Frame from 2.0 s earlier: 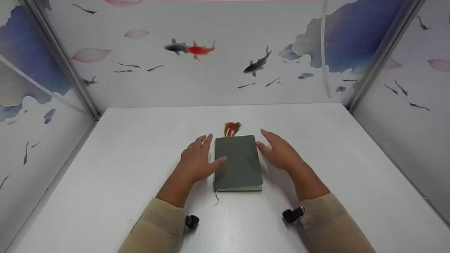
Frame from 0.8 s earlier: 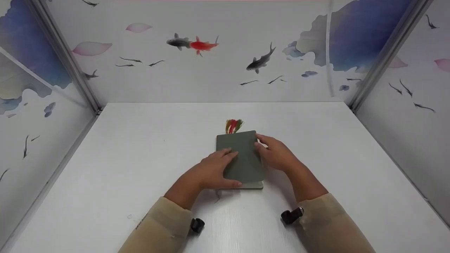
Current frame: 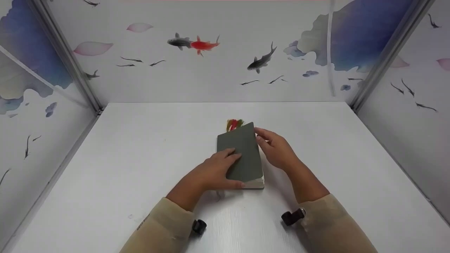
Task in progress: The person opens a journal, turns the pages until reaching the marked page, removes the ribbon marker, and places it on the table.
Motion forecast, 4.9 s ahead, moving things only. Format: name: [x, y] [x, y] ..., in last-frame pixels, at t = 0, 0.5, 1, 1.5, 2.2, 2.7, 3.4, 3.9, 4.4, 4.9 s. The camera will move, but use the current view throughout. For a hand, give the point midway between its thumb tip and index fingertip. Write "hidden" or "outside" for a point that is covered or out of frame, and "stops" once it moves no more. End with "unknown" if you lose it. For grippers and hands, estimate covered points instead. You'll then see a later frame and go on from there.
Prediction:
gray-green journal: [240, 157] [240, 157] [240, 158] [238, 158] [236, 159] [228, 160] [223, 160] [220, 161] stops
left hand: [247, 169] [252, 164] [252, 157] [241, 150] [229, 148] [211, 146] [201, 149] [208, 160] [209, 164] [210, 167]
right hand: [258, 133] [256, 135] [252, 137] [248, 143] [247, 161] unknown

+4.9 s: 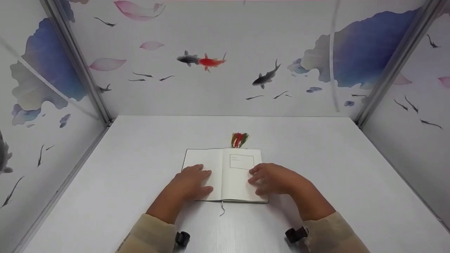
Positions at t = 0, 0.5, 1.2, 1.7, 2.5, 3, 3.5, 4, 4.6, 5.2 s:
left hand: [215, 179] [215, 180] [215, 180] [215, 180] [225, 181] [229, 186] [227, 186] [228, 175] [225, 165] [225, 163]
right hand: [256, 187] [256, 191] [259, 195] [261, 189] [249, 175] [243, 171] [242, 170] [243, 166] [243, 165] [246, 172]

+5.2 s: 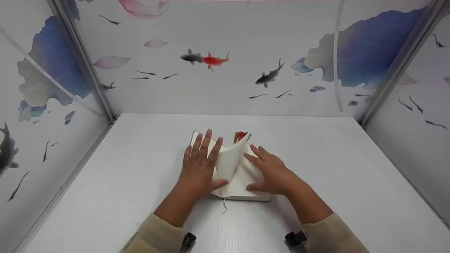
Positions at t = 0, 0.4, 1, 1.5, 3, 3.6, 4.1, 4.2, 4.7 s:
left hand: [228, 161] [227, 160] [224, 162] [220, 165] [217, 178] [217, 177] [219, 179] [221, 179] [226, 182]
right hand: [249, 171] [251, 178] [253, 185] [253, 186] [255, 190] [259, 187] [263, 179] [262, 179] [252, 168]

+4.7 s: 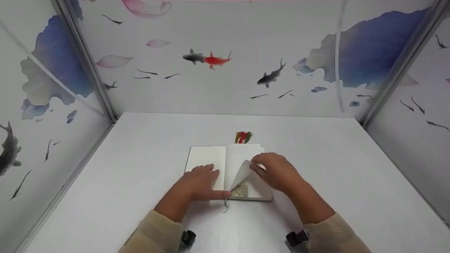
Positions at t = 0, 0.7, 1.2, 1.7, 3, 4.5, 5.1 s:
cream bookmark with yellow tassel: [240, 190] [240, 190] [240, 190] [240, 190] [240, 190] [236, 173] [249, 172]
left hand: [228, 181] [230, 181] [231, 167] [227, 161] [226, 169] [222, 179] unknown
right hand: [254, 168] [249, 162] [248, 159] [248, 157] [245, 167] [230, 171] [240, 171]

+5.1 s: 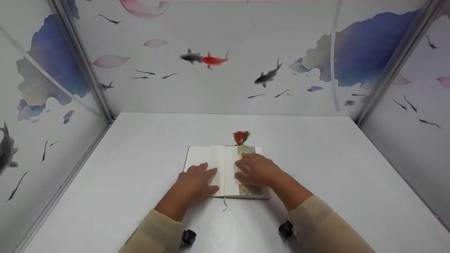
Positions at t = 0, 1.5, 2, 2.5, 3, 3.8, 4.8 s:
cream bookmark with yellow tassel: [248, 170] [267, 165] [281, 166] stops
right hand: [239, 169] [278, 153] [292, 155] [294, 157] [281, 155] [259, 166] [252, 186]

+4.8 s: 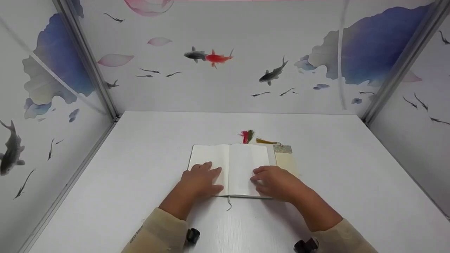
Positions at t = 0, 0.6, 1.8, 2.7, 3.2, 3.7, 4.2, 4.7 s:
right hand: [257, 186] [261, 192] [262, 184] [255, 166] [253, 164] [251, 166] [253, 176] [252, 180]

